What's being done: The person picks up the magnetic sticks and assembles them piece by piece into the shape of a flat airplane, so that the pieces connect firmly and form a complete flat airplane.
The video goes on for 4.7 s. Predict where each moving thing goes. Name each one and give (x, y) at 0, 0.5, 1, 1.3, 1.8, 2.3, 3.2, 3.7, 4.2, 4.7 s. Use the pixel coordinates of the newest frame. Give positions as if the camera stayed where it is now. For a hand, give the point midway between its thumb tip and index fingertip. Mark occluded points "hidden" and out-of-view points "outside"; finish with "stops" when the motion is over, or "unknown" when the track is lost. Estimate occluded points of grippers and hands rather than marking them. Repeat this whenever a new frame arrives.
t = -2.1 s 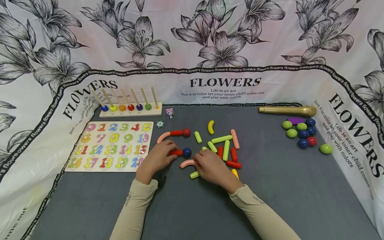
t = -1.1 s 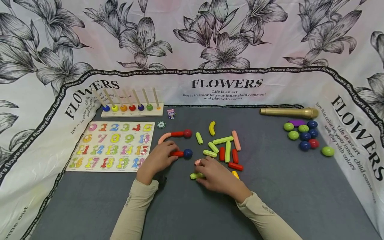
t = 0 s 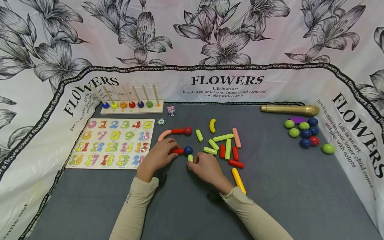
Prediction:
short red stick: (223, 151) (223, 151) (223, 151) (222, 150) (222, 149) (221, 141) (191, 122) stops
left hand: (182, 151) (183, 152) (183, 152) (183, 152) (184, 139) (183, 129) (182, 133) stops
right hand: (195, 164) (192, 165) (194, 162) (210, 153) (224, 148) (223, 141) (195, 119) (192, 120) (192, 121) (198, 119)

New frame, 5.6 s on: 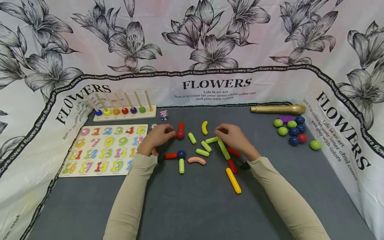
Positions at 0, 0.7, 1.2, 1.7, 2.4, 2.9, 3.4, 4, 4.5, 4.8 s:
light green ball: (283, 131) (283, 131) (283, 130) (273, 130) (209, 119) (184, 115) (181, 117) stops
left hand: (178, 131) (185, 128) stops
right hand: (218, 131) (269, 128) (286, 130) (274, 128) (212, 119) (188, 114) (185, 117) (194, 113) (208, 123) (207, 128)

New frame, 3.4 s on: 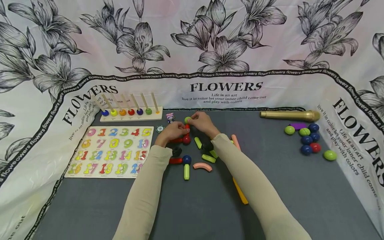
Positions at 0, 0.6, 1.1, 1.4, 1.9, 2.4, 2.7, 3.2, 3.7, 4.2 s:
curved yellow stick: (212, 133) (212, 133) (212, 132) (209, 132) (202, 116) (198, 114) (198, 114) (200, 118) stops
left hand: (191, 131) (191, 130) (191, 130) (191, 130) (191, 130) (192, 130) (192, 130) (192, 131) (192, 131) (193, 122)
right hand: (192, 120) (201, 116) (216, 126) (214, 132) (208, 118) (203, 114) (204, 115) (207, 119) (214, 120) (247, 120)

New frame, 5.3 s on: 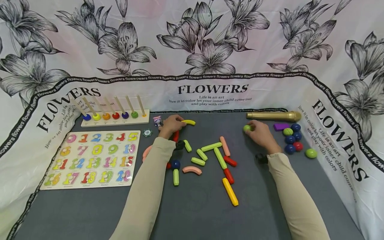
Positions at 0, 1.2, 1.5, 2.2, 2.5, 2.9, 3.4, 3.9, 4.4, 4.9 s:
light green ball: (247, 129) (198, 125) stops
long light green stick: (211, 147) (211, 147) (211, 147) (212, 147) (212, 149) (209, 134) (198, 138) stops
left hand: (187, 123) (187, 122) (187, 122) (180, 123) (179, 126) (179, 132) stops
right hand: (248, 128) (200, 124) (200, 124) (214, 145) (215, 147) (212, 135) (201, 139) (200, 139) (202, 135) (211, 137)

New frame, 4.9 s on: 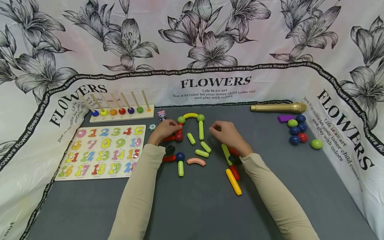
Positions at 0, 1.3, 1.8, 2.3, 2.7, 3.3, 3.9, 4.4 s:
light green ball: (292, 123) (293, 123) (288, 124) (271, 121) (259, 123) (227, 127) (203, 138) (201, 138)
left hand: (183, 127) (182, 127) (180, 121) (199, 121) (203, 129) (204, 129) (205, 128) (196, 119)
right hand: (214, 130) (296, 126) (290, 125) (273, 121) (261, 123) (228, 128) (206, 139) (204, 137)

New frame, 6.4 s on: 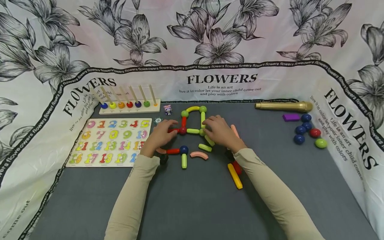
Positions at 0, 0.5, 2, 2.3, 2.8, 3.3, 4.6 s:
dark blue ball: (299, 139) (299, 139) (299, 139) (300, 137) (294, 138) (265, 143) (186, 172)
left hand: (181, 127) (180, 145) (189, 158) stops
right hand: (206, 128) (231, 131) (306, 138) (301, 137) (295, 136) (267, 143) (190, 171)

